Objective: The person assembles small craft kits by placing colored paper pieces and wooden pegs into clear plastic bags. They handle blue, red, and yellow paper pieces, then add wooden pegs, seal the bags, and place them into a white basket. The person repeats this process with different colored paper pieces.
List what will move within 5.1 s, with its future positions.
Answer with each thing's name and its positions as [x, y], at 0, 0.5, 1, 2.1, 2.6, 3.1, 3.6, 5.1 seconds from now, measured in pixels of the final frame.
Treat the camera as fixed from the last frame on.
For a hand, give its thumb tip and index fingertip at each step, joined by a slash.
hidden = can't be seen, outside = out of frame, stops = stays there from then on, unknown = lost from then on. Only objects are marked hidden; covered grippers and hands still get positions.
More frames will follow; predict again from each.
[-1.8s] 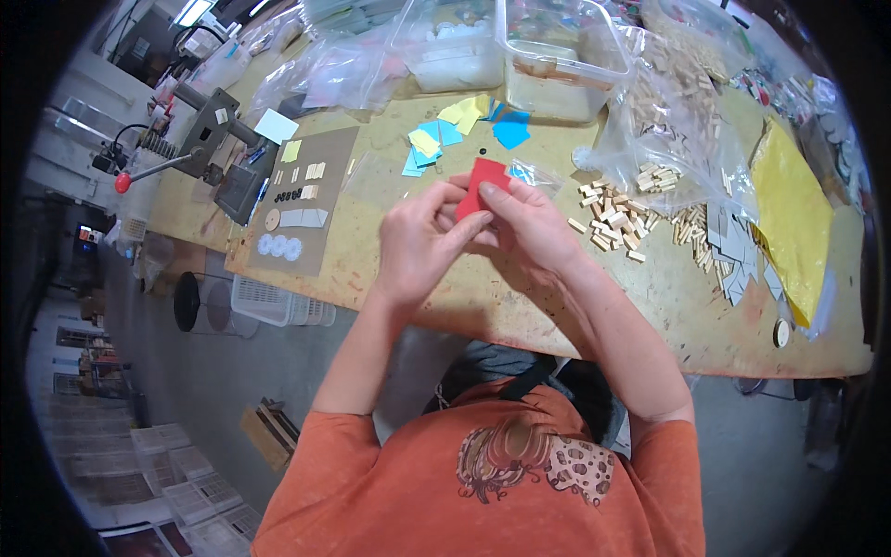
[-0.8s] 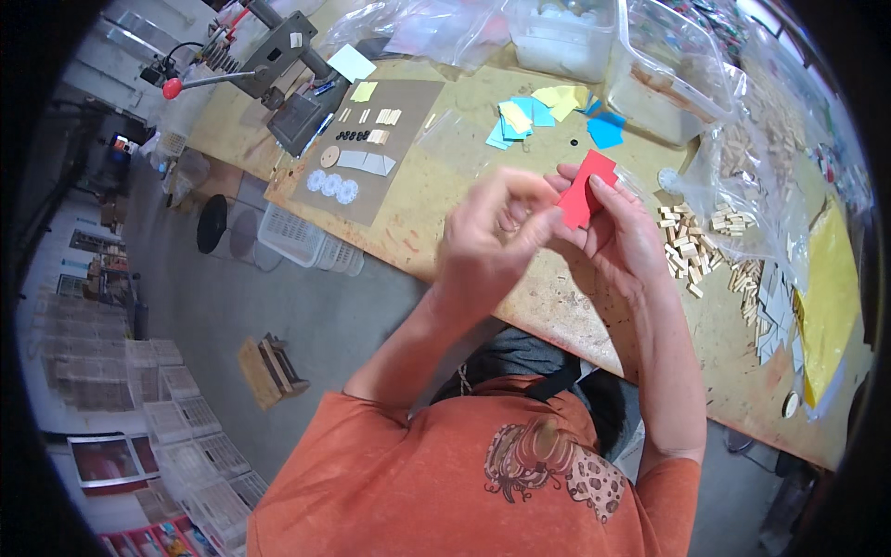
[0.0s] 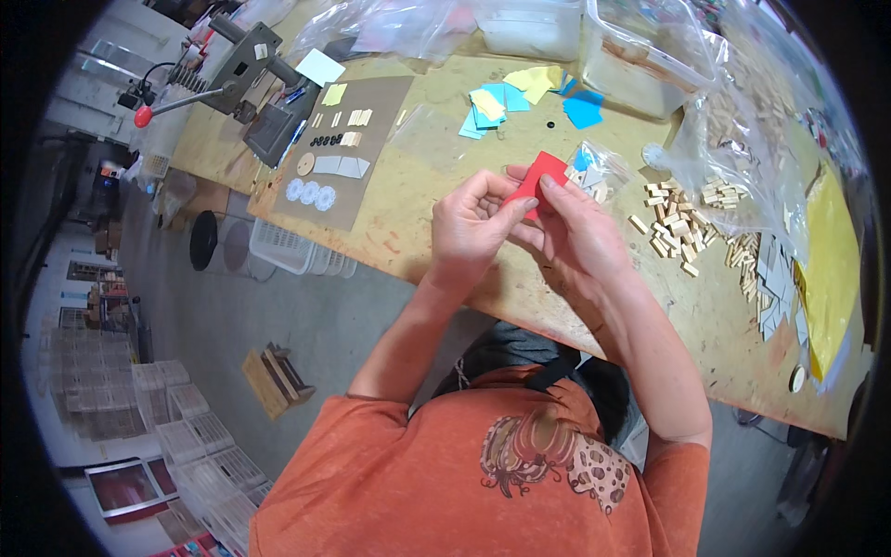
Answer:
stack of red paper pieces: [537, 182] [531, 185] [511, 179] [519, 189] [522, 181] [511, 182] [499, 189] [514, 197]
left hand: [530, 200]/[525, 197] [475, 174]/[475, 143] [501, 189]/[503, 192] [484, 179]/[487, 163] [474, 171]/[476, 119] [508, 185]/[497, 186] [489, 178]/[498, 183] [497, 169]/[502, 138]
right hand: [548, 174]/[517, 170] [549, 173]/[522, 168] [541, 177]/[515, 173] [529, 187]/[508, 186] [532, 183]/[515, 176] [526, 187]/[509, 185] [530, 186]/[510, 190] [524, 192]/[500, 192]

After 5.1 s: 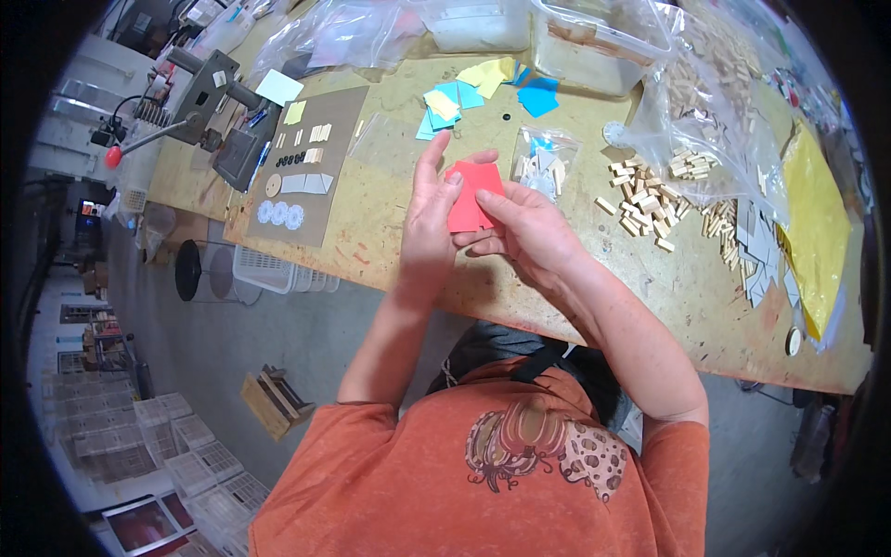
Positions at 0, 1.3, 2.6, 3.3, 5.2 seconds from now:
stack of red paper pieces: [473, 195] [483, 211] [488, 220] [484, 223] [488, 191]
yellow paper pieces: [295, 111] [295, 111] [295, 111] [299, 108] [459, 175]
left hand: [451, 170]/[456, 137] [490, 237]/[473, 156] [327, 164]/[330, 160] [304, 113]/[286, 125] [451, 177]/[465, 175]
right hand: [482, 188]/[460, 191] [479, 206]/[459, 206] [480, 203]/[456, 207] [477, 219]/[453, 216] [493, 171]/[465, 166]

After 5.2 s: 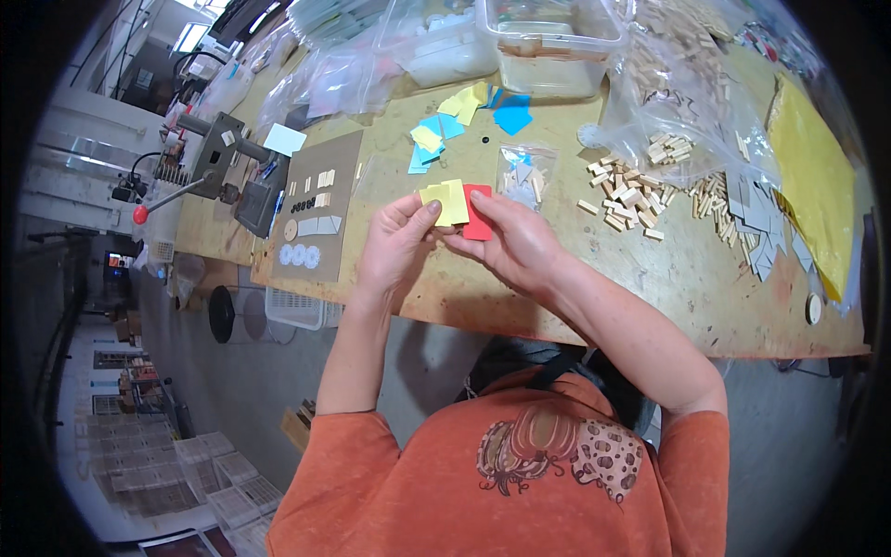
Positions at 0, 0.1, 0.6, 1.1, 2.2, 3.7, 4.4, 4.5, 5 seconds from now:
stack of red paper pieces: [476, 212] [476, 216] [479, 214] [463, 208] [592, 272] [584, 268] [596, 267] [599, 268] [589, 271]
yellow paper pieces: [444, 202] [447, 205] [460, 212] [453, 213] [583, 305] hidden hidden hidden hidden
small clear zip bag of craft parts: [523, 177] [523, 177] [523, 177] [523, 177] [523, 177] [523, 177] [531, 186] [532, 188] [530, 205]
left hand: [439, 204]/[452, 201] [439, 208]/[453, 201] [456, 220]/[452, 210] [459, 224]/[453, 220] [535, 196]/[535, 186] [558, 256]/[560, 243] [520, 160]/[512, 152] [519, 159]/[513, 151] [512, 173]/[504, 171]
right hand: [477, 193]/[452, 192] [472, 195]/[448, 193] [481, 191]/[451, 191] [455, 216]/[436, 206] [602, 269]/[592, 271] [590, 271]/[587, 260] [607, 272]/[602, 266] [607, 272]/[603, 265] [600, 272]/[595, 265]

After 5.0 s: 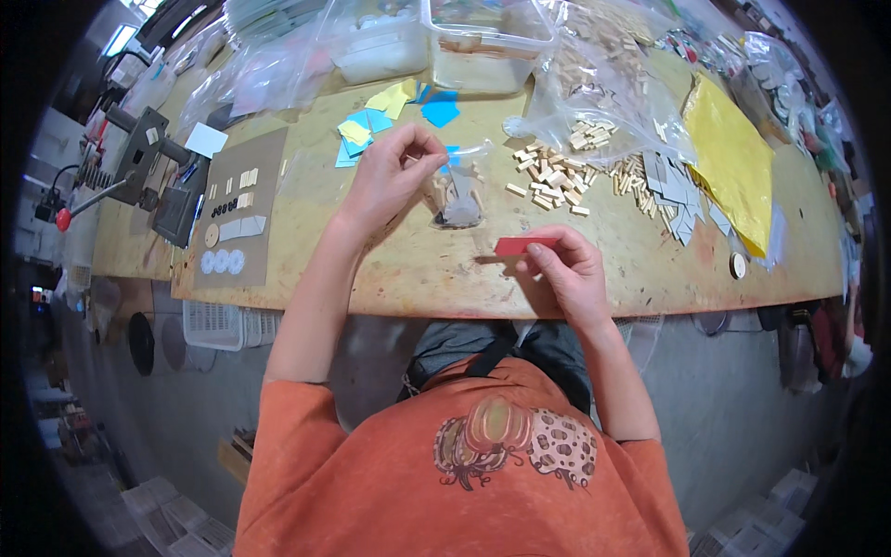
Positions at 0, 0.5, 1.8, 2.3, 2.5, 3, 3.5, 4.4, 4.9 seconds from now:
stack of red paper pieces: [523, 246] [486, 244] hidden [545, 200] [511, 217] [490, 259] [488, 277] [479, 279] [481, 247]
small clear zip bag of craft parts: [459, 191] [464, 240] [472, 267] [478, 252] [490, 260] [481, 272] [478, 283] [475, 283] [465, 261]
left hand: [443, 160]/[435, 158] [465, 225]/[454, 213] [465, 275]/[450, 272] [462, 268]/[467, 259] [466, 268]/[473, 258] [469, 265]/[477, 252] [472, 262]/[476, 251] [472, 259]/[477, 250] [455, 285]/[447, 235]
right hand: [534, 247]/[529, 240] [509, 244]/[503, 228] [515, 282]/[508, 268] [554, 207]/[549, 205] [523, 216]/[518, 215] [504, 255]/[507, 254] [493, 251]/[500, 253] [498, 259]/[500, 257] [503, 237]/[511, 240]

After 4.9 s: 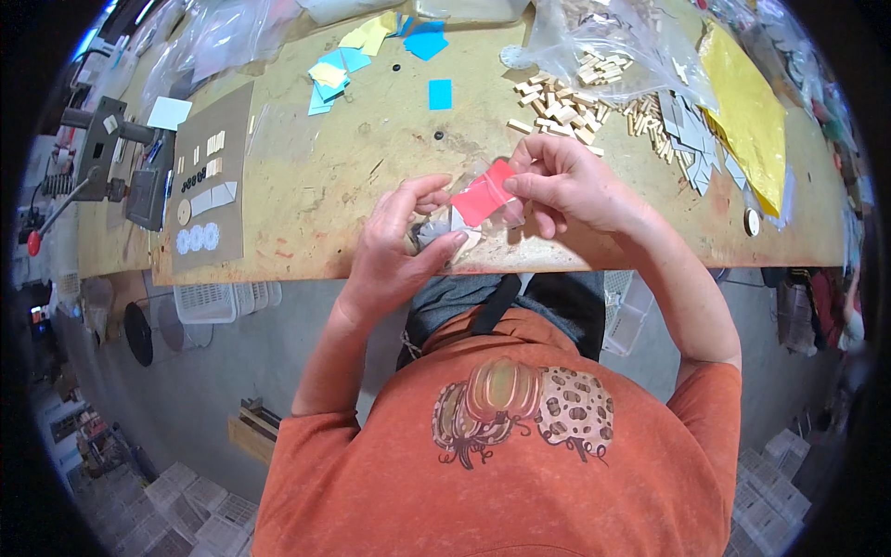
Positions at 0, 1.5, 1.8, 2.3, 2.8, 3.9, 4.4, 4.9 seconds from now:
stack of red paper pieces: [483, 194] [471, 213] [476, 214] [476, 206] [486, 222] [535, 210] [485, 210] [445, 235]
small clear zip bag of craft parts: [466, 212] [472, 228] [480, 230] [477, 231] [486, 239] [522, 210] [482, 210] [440, 240]
left hand: [454, 238]/[443, 181] [428, 227]/[437, 173] [449, 198]/[451, 182] [465, 185]/[465, 182] [486, 190]/[488, 192] [493, 197]/[481, 180] [472, 179]/[471, 183] [471, 206]/[472, 200]
right hand: [509, 182]/[517, 185] [479, 199]/[486, 198] [476, 201]/[483, 205] [484, 200]/[494, 212] [502, 209]/[516, 225] [526, 209]/[521, 198] [527, 181]/[520, 171] [516, 202]/[511, 199]

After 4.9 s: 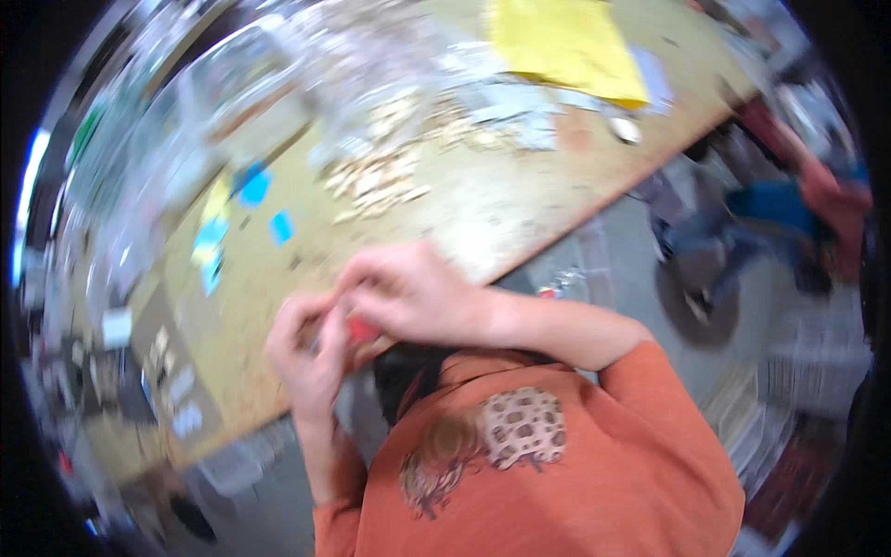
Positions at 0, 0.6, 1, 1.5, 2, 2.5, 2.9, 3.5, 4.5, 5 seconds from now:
stack of red paper pieces: [362, 329] [425, 308] [432, 241] [463, 323] [563, 301] [555, 280] stops
small clear zip bag of craft parts: [362, 334] [413, 311] [424, 252] [435, 330] [546, 314] [549, 288] stops
left hand: [334, 313]/[330, 309] [362, 334]/[354, 336] [434, 295]/[421, 251] [471, 358]/[467, 324] [440, 309]/[443, 298] [457, 306]/[463, 300] [458, 296]/[465, 290] [505, 256]/[520, 219] [503, 253]/[527, 217] [504, 254]/[529, 219]
right hand: [351, 296]/[349, 294] [428, 265]/[422, 265] [444, 201]/[435, 207] [476, 348]/[459, 319] [565, 296]/[557, 296] [586, 309]/[582, 306] [564, 342]/[562, 338] [550, 335]/[547, 334] stops

